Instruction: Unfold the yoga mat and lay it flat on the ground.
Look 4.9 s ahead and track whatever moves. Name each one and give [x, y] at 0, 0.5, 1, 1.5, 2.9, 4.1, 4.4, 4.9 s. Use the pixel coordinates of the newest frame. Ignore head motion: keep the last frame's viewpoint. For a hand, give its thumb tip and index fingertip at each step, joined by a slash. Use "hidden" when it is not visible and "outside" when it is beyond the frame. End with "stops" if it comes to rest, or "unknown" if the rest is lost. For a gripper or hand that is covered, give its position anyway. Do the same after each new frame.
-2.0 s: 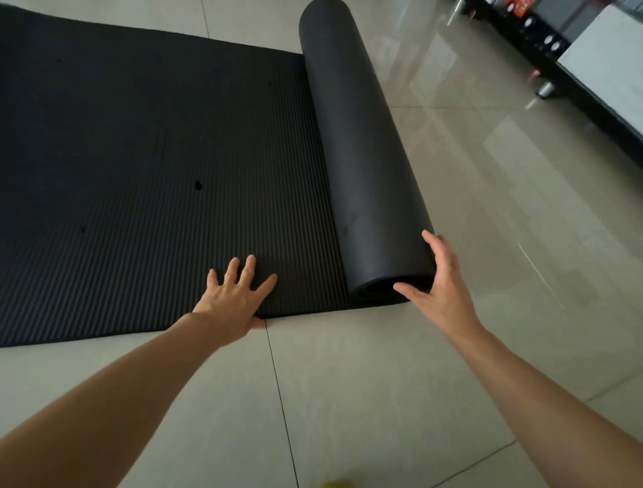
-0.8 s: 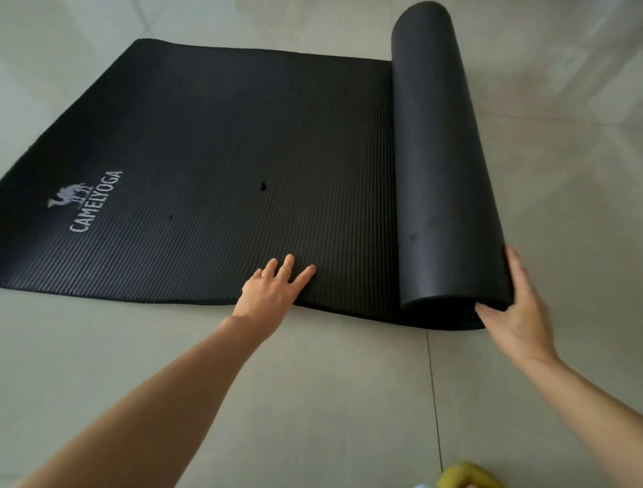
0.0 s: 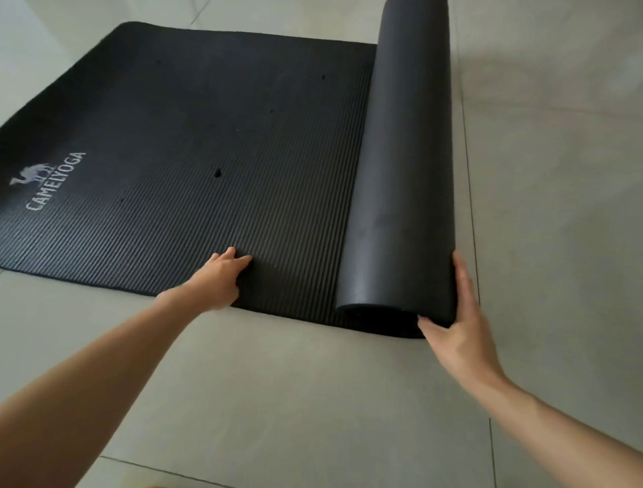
black yoga mat: [256, 176] [303, 176] [389, 175] [441, 182] [521, 204] [388, 180] [335, 178] [252, 179]
left hand: [228, 280]/[252, 246] [399, 214]/[395, 194] [498, 245]/[516, 202] [573, 268]/[585, 226] [588, 369]/[607, 315] [401, 343]/[447, 305] [344, 332]/[388, 295] [258, 322]/[308, 281]
right hand: [416, 315]/[452, 249] [481, 333]/[469, 272] [547, 273]/[551, 240] outside outside [625, 325]/outside [569, 308]/[612, 259] [467, 296]/[498, 243]

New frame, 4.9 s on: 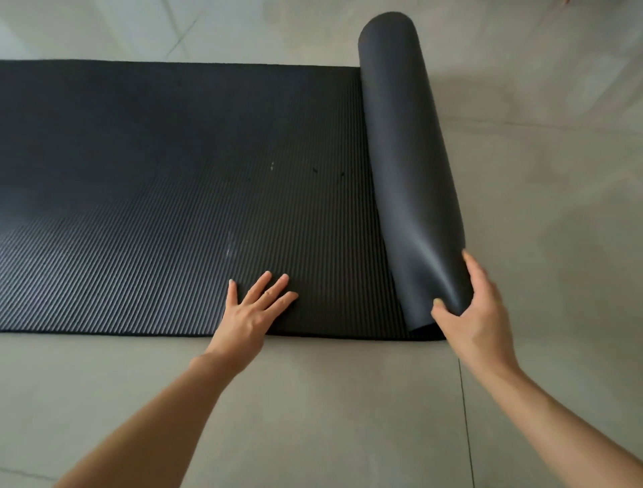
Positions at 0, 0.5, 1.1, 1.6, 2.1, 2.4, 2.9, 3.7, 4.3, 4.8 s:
black yoga mat: [226, 196] [223, 206] [311, 220] [363, 229] [396, 228] [399, 232] [414, 237] [456, 235] [473, 238] [492, 219]
left hand: [237, 337]/[285, 293] [255, 328]/[274, 287] [463, 265]/[439, 236] [506, 304]/[532, 259] [492, 337]/[509, 301] [499, 349]/[513, 308] [498, 353]/[516, 312] [501, 346]/[519, 309] [531, 316]/[529, 300] [573, 265]/[556, 261]
right hand: [436, 301]/[461, 250] [409, 322]/[435, 273] [480, 374]/[482, 357] [522, 352]/[562, 300] [607, 358]/[605, 341] [617, 379]/[602, 365] [637, 335]/[618, 334] outside [632, 364]/[641, 327] [606, 292]/[624, 270]

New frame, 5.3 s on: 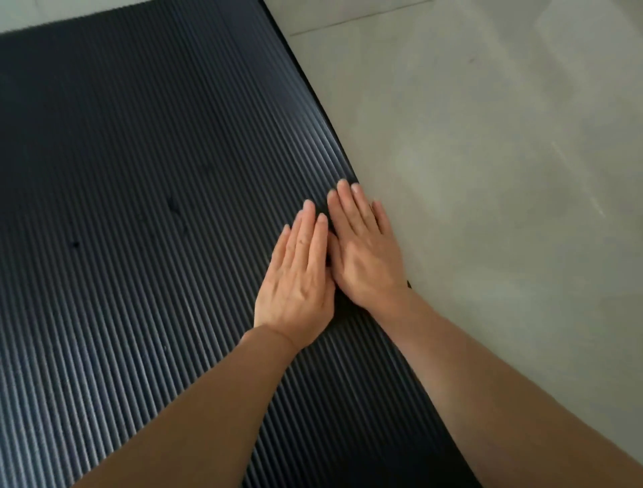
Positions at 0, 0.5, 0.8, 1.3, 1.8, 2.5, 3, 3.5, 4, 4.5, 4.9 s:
black yoga mat: [181, 241] [139, 180] [139, 168] [102, 145] [99, 118] [108, 132] [123, 200] [134, 263] [169, 311] [190, 376] [135, 438]
left hand: [323, 266]/[315, 220] [271, 153]/[265, 126] [246, 155]/[224, 124] [188, 93]/[162, 75] [195, 108]/[166, 83] [191, 103]/[165, 83] [198, 129]/[167, 95] [260, 272]/[224, 240] [257, 267]/[220, 227] [278, 349]/[244, 299] outside/[278, 423]
right hand: [330, 230]/[341, 189] [326, 211]/[330, 182] [300, 170]/[306, 143] [270, 106]/[285, 78] [184, 7]/outside [215, 63]/[220, 29] [276, 178]/[288, 142] [329, 280]/[333, 236] [331, 283]/[333, 233] [376, 444]/[383, 373] [388, 481]/[393, 391]

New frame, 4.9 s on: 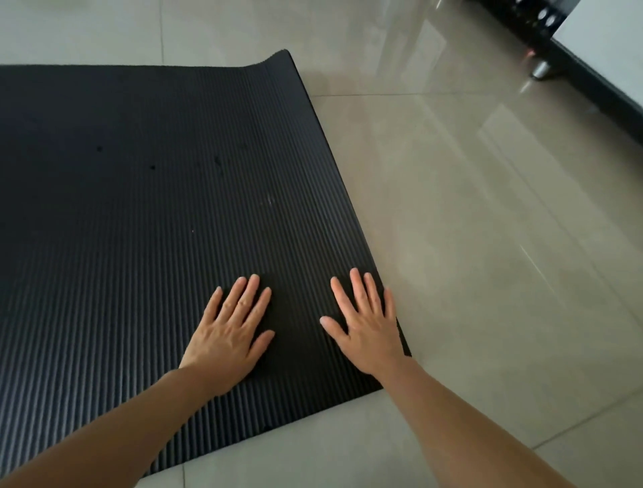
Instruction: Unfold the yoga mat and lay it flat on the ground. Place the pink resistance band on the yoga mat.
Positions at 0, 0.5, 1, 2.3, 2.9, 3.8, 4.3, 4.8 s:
black yoga mat: [176, 247] [47, 308] [47, 308] [47, 308] [47, 308] [47, 308] [47, 308] hidden
left hand: [268, 323]/[257, 295] [106, 305]/[94, 270] unknown
right hand: [325, 315]/[338, 275] [332, 320]/[340, 278] [485, 294]/[443, 193] unknown

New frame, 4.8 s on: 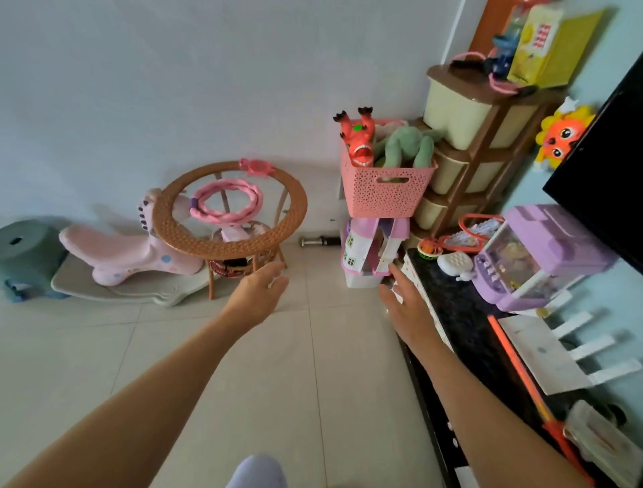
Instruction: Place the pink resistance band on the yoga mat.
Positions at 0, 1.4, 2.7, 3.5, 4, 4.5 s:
pink resistance band with black handles: [489, 73] [489, 73] [479, 25] [423, 113] [383, 144] [348, 243]
left hand: [285, 277]/[285, 266] [451, 49]/[449, 43] [421, 41]/[430, 55] [413, 128]/[413, 131] [361, 138]/[365, 145] [335, 229]/[340, 237]
right hand: [379, 284]/[383, 259] [493, 56]/[501, 44] [481, 12]/[480, 21] [418, 77]/[425, 87] [402, 161]/[397, 158] [373, 238]/[374, 219]

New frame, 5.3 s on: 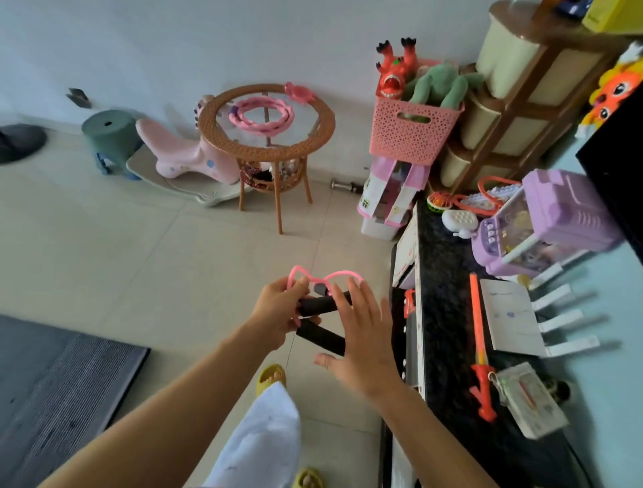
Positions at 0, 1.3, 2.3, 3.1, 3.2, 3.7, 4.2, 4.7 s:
pink resistance band with black handles: [321, 291] outside hidden hidden hidden hidden outside outside
left hand: [309, 278]/[314, 290] outside unknown
right hand: [308, 358]/[333, 284] outside unknown

